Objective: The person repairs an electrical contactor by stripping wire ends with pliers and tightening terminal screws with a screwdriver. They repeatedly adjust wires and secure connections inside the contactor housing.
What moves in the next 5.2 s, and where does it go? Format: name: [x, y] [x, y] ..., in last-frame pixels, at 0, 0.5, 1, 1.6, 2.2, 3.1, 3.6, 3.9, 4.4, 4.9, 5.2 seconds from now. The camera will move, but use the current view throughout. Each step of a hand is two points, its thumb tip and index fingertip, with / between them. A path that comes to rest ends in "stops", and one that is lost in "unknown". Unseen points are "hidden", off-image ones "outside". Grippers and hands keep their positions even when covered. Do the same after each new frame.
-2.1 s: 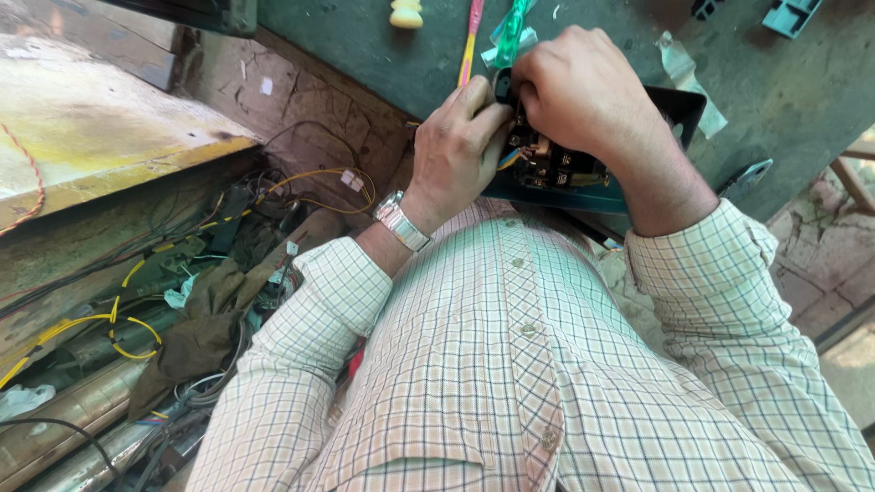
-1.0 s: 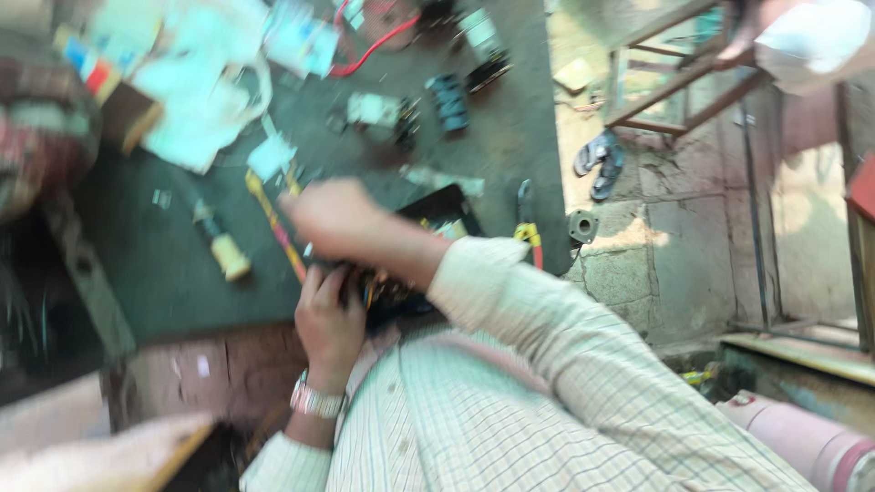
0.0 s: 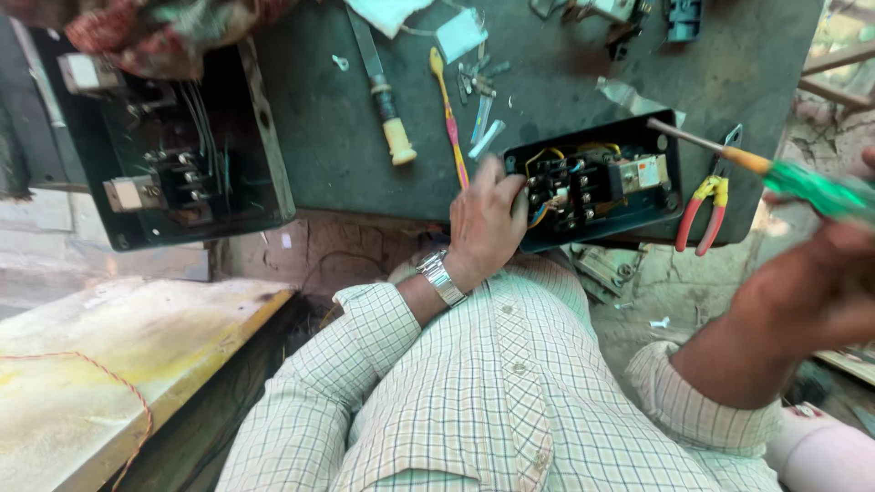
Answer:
green-handled screwdriver: [774, 172] [620, 203] [618, 205] [613, 213] [616, 212] [595, 212] [596, 205] [580, 199] [574, 193] [550, 184] [542, 186]
small black contactor box with coloured wires: [595, 180] [595, 180] [595, 180] [595, 180] [595, 180] [595, 180] [595, 180] [586, 192] stops
right hand: [821, 231]/[824, 187] [661, 220]/[686, 189] [665, 226]/[678, 180] [652, 238]/[666, 197] [660, 241]/[674, 197] [620, 231]/[626, 196] [622, 211]/[627, 190] [644, 230]/[655, 225] [685, 170]/[625, 196] [640, 172]/[623, 212] [612, 172]/[587, 192]

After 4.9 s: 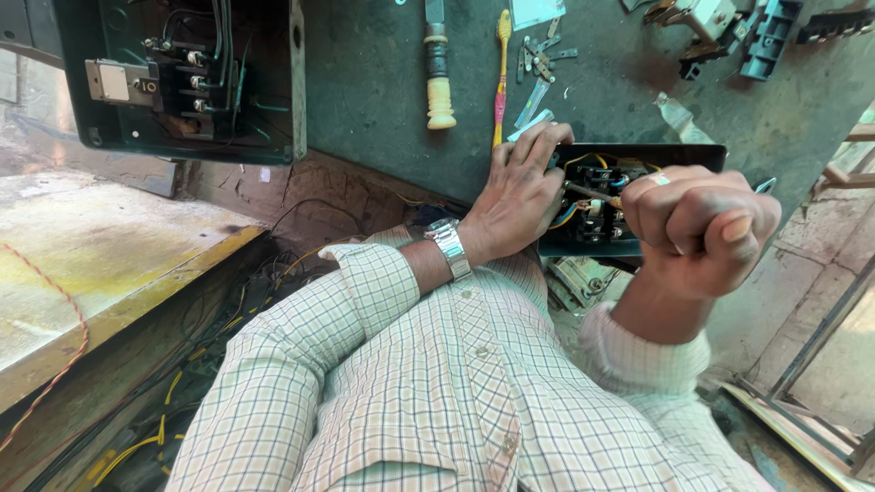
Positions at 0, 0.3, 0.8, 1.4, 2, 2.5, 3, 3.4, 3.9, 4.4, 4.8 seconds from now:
left hand: [559, 193]/[554, 187] [560, 191]/[554, 186] [564, 190]/[561, 176] [543, 209]/[556, 182] [535, 207]/[556, 178] [548, 189]/[557, 153] [670, 285]/[686, 218] [663, 277]/[683, 237] [697, 303]/[725, 239] [688, 304]/[703, 224] [652, 276]/[688, 244]
right hand: [756, 231]/[695, 254] [722, 220]/[667, 225] [643, 249]/[611, 246] [646, 233]/[602, 228] [618, 295]/[576, 278] [618, 264]/[585, 260] [581, 255]/[539, 237] [561, 261]/[539, 236] [593, 237]/[561, 218] [551, 242]/[529, 215] [536, 260]/[519, 224]

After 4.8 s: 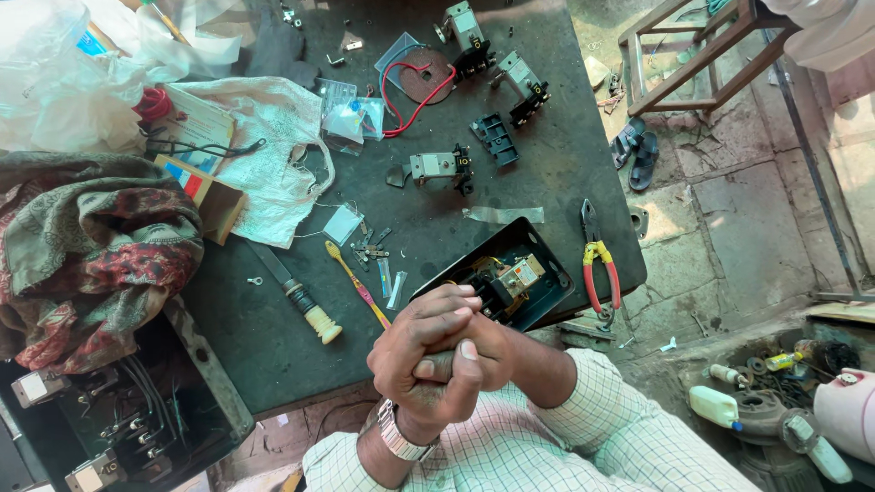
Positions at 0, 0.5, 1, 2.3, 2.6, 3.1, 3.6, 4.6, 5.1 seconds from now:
left hand: [463, 344]/[459, 313] [490, 323]/[495, 295] [486, 349]/[454, 294] [486, 318]/[487, 272] [486, 315]/[462, 258] [459, 287]/[458, 267] [494, 300]/[503, 285] [455, 305]/[451, 290] [466, 315]/[455, 307]
right hand: [435, 372]/[411, 355] [448, 315]/[429, 298] [426, 348]/[406, 337] [442, 310]/[421, 303] [483, 296]/[459, 304] [462, 269]/[457, 257] [479, 276]/[478, 271] [705, 235]/[691, 262] [680, 229]/[679, 254]

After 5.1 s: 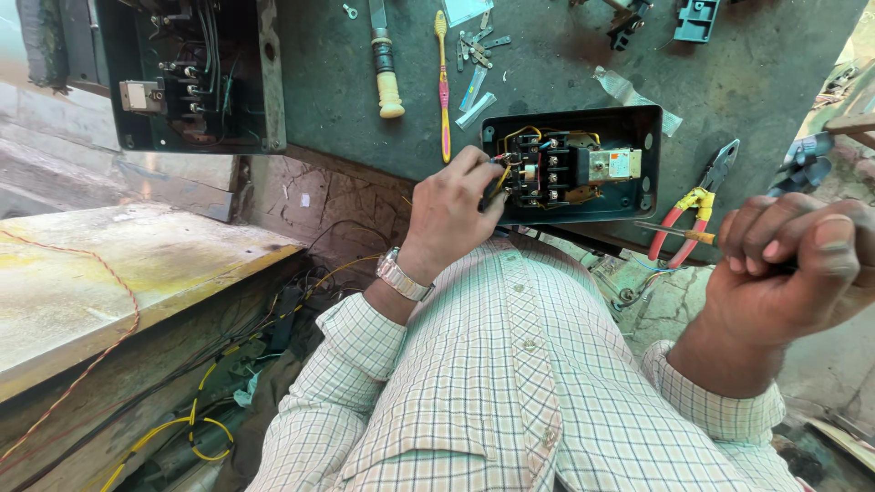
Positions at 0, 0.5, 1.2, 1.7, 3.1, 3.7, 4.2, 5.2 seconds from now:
green-handled screwdriver: [722, 242] [731, 259] [552, 262] [646, 291] [585, 144] [585, 144] [585, 144] hidden
red and yellow pliers: [697, 202] [697, 202] [697, 202] [697, 202] [682, 249] [573, 281] [563, 273] [557, 295]
short yellow wire: [500, 180] [485, 195] [483, 180] [498, 206] [478, 226] [483, 241] [484, 239] [475, 246]
left hand: [502, 194]/[496, 179] [495, 194]/[490, 191] [491, 180]/[495, 169] [485, 214]/[502, 199] [479, 235]/[488, 226] [479, 247]/[481, 245] [484, 249]/[483, 242] [475, 255]/[479, 252]
right hand: [833, 230]/[792, 261] [768, 223]/[742, 234] [492, 242]/[488, 224] [676, 249]/[668, 219] [665, 264]/[668, 222] [584, 281]/[574, 245] [591, 276]/[569, 241] [541, 306]/[558, 281]

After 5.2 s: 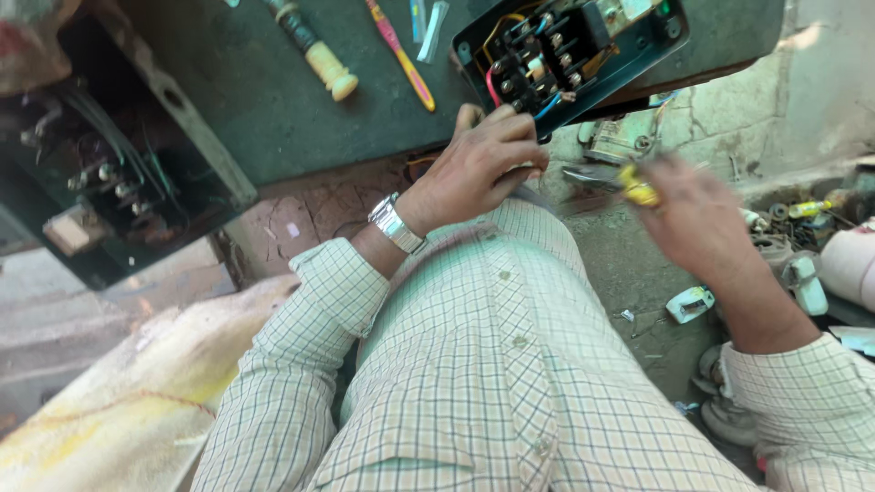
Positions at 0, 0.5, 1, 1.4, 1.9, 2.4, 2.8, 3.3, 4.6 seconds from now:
red and yellow pliers: [636, 184] [628, 174] [622, 181] [602, 218] [628, 178] [621, 180] [640, 167] [638, 180] [628, 188]
short yellow wire: [530, 167] [529, 157] [525, 158] [527, 172] [525, 158] [525, 156] [529, 157] [525, 160] [544, 147]
left hand: [534, 177]/[537, 170] [532, 172]/[535, 162] [531, 174]/[532, 163] [531, 181]/[535, 170] [532, 171]/[535, 160] [535, 171]/[533, 160] [533, 181]/[533, 173] [536, 174]/[534, 164] [541, 150]/[536, 146]
right hand: [622, 204]/[629, 170] [612, 176]/[631, 133] [615, 180]/[627, 141] [582, 225]/[590, 247] [624, 179]/[641, 138] [607, 179]/[623, 147] [635, 187]/[626, 148] [627, 178]/[644, 142] [614, 189]/[641, 149]

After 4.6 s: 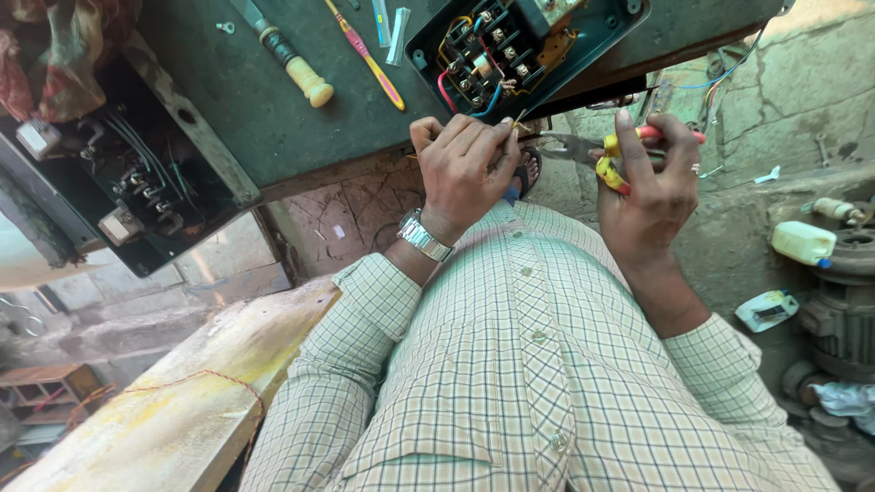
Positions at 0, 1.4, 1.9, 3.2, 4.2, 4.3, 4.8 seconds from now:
red and yellow pliers: [611, 159] [587, 169] [620, 158] [614, 126] [622, 131] [619, 127] [616, 133]
left hand: [515, 131]/[509, 127] [512, 147]/[515, 138] [515, 159]/[529, 138] [513, 126]/[508, 131] [518, 129]/[511, 131] stops
right hand: [604, 163]/[621, 118] [566, 182]/[596, 170] [614, 179]/[625, 146] [620, 127]/[620, 79] [624, 154]/[628, 86] [622, 148]/[624, 85] [611, 145]/[624, 120]

